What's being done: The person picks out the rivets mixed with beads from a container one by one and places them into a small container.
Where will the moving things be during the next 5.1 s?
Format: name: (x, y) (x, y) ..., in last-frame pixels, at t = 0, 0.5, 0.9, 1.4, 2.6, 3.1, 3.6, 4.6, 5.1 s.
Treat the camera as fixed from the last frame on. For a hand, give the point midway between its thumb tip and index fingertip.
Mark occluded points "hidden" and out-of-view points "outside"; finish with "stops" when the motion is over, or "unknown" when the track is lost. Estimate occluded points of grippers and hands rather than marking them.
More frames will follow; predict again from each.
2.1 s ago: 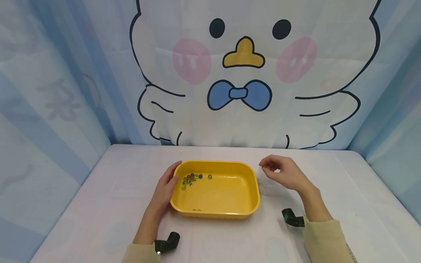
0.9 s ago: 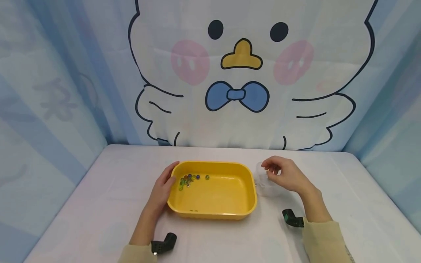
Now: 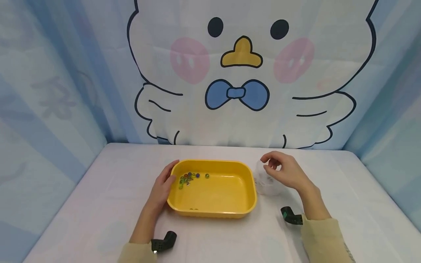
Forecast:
right hand: (264, 164) (258, 160) (252, 158) (242, 157) (221, 153) (212, 156) (205, 162) (195, 175) (193, 180)

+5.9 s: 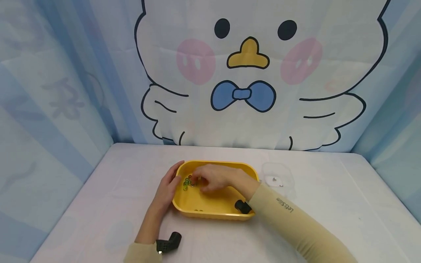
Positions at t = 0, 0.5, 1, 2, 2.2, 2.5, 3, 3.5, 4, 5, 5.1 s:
small metal rivet: hidden hidden (199, 191) (200, 188) (201, 183) (203, 180) (210, 174) (214, 171) (222, 169) (243, 166) (245, 165)
right hand: (198, 186) (199, 188) (203, 191) (204, 188) (205, 184) (207, 182) (212, 175) (217, 173) (224, 172) (244, 167) (247, 167)

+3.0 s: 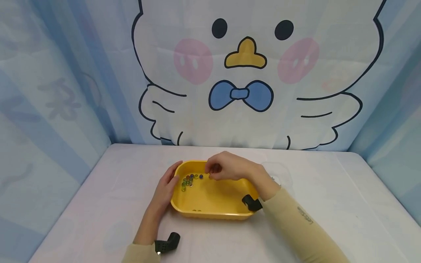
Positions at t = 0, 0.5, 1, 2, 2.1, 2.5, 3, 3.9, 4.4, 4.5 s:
small metal rivet: (208, 174) (212, 171) (220, 169) (241, 165) (243, 165) (250, 165) (257, 166) (265, 166) (268, 166) hidden
right hand: (210, 175) (215, 173) (222, 172) (242, 166) (245, 166) (252, 166) (258, 167) (267, 167) stops

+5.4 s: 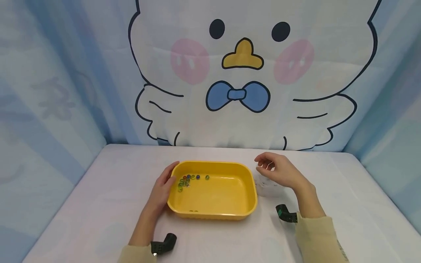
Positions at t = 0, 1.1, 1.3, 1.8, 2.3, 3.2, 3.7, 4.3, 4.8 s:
right hand: (257, 166) (243, 159) (239, 156) (225, 155) (212, 159) (195, 170) (192, 176) (191, 183) (189, 186)

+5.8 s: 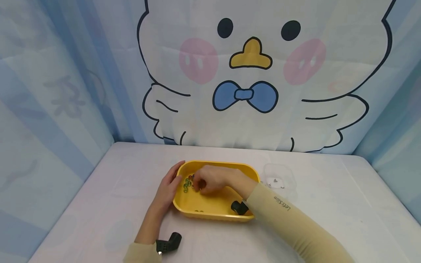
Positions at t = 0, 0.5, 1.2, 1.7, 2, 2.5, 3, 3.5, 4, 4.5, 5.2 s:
small metal rivet: hidden (198, 190) (198, 190) (198, 188) (199, 185) (205, 175) (214, 168) (225, 166) (232, 166) (246, 164) (265, 162)
right hand: (200, 191) (201, 191) (202, 190) (200, 188) (202, 185) (209, 177) (218, 170) (227, 167) (234, 167) (247, 166) (267, 164)

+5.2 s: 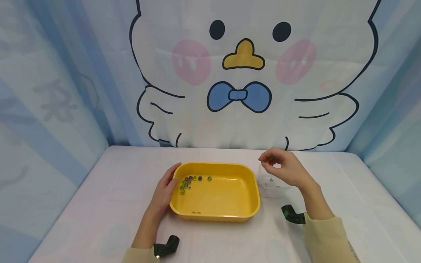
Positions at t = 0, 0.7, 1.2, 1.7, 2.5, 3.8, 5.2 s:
small metal rivet: (261, 161) (268, 163) (270, 162) (269, 162) hidden hidden hidden
right hand: (262, 163) (269, 163) (270, 163) (269, 163) (256, 158) (233, 154) (202, 164)

